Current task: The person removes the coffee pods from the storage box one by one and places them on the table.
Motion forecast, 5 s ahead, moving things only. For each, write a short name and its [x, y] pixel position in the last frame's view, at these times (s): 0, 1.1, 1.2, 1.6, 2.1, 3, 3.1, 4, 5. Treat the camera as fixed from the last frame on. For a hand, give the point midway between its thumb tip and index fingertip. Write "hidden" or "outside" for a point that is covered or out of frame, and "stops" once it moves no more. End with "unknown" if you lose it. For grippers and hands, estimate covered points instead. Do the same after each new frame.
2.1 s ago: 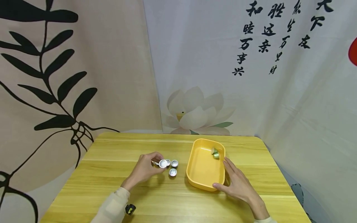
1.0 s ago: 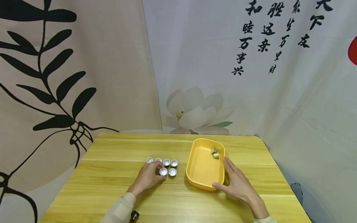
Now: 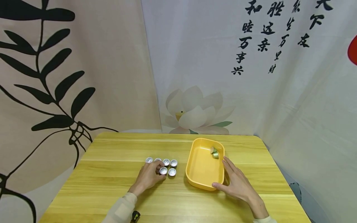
left hand: [162, 172] [164, 156] [168, 155] [185, 153] [203, 151] [214, 153] [214, 154] [214, 159] [212, 156]

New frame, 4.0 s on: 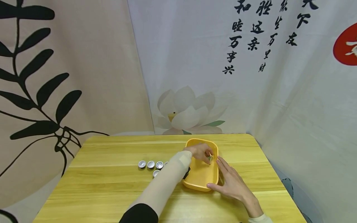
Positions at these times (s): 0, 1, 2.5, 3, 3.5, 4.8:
small coffee pod: [210, 158] [207, 155] [192, 151] [175, 153] [160, 157] [146, 173]
left hand: [208, 159] [205, 156] [191, 153] [174, 155] [159, 160] [145, 174]

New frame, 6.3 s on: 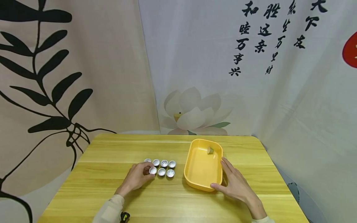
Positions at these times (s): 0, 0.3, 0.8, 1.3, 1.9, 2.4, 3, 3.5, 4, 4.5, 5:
left hand: [151, 173] [151, 172] [149, 171] [150, 163] [170, 154] [188, 150] [202, 149] [207, 148] [207, 150] [208, 155] [210, 157]

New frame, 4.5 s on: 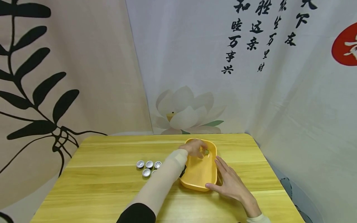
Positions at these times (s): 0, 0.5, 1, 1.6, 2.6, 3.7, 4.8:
small coffee pod: [205, 152] [205, 155] [206, 155] [205, 151] [200, 150] [165, 156] [135, 168]
left hand: [202, 154] [204, 156] [203, 156] [204, 155] [199, 151] [165, 157] [135, 169]

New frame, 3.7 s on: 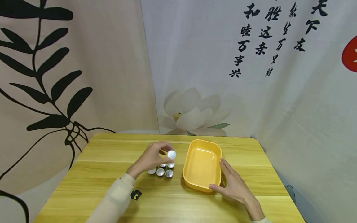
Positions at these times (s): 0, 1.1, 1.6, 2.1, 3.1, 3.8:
small coffee pod: [171, 155] [142, 165] [142, 170] stops
left hand: [171, 156] [141, 166] [142, 172] [142, 172] [142, 171] [141, 169]

